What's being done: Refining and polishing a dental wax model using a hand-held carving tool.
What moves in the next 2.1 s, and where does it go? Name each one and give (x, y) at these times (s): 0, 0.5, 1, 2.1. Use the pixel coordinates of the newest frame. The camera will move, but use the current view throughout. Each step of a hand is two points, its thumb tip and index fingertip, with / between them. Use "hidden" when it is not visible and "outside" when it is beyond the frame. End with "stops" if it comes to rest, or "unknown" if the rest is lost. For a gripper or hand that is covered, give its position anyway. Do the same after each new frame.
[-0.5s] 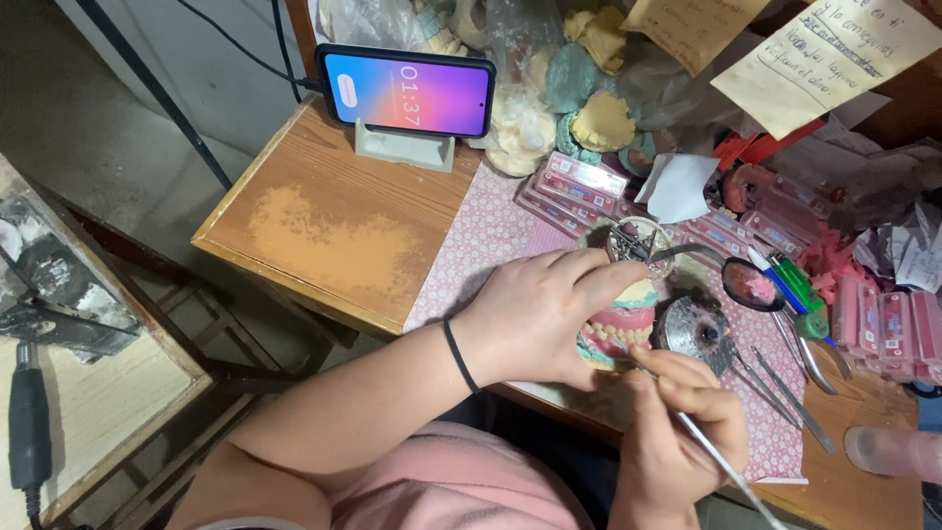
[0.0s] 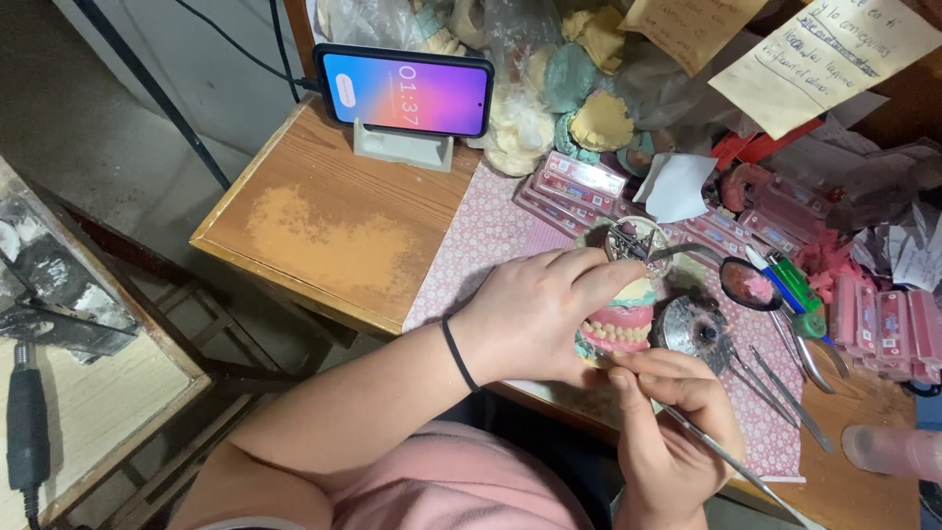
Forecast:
dental wax model with teeth: (617, 325) (610, 323) (609, 326) (612, 368)
metal wax carving tool: (709, 445) (894, 423) (898, 273) (836, 349)
left hand: (618, 382)/(634, 270) (599, 379)/(626, 266) (599, 377)/(628, 273) (580, 412)/(652, 315)
right hand: (619, 370)/(637, 388) (800, 341)/(839, 375) (786, 264)/(819, 289) (835, 373)/(844, 372)

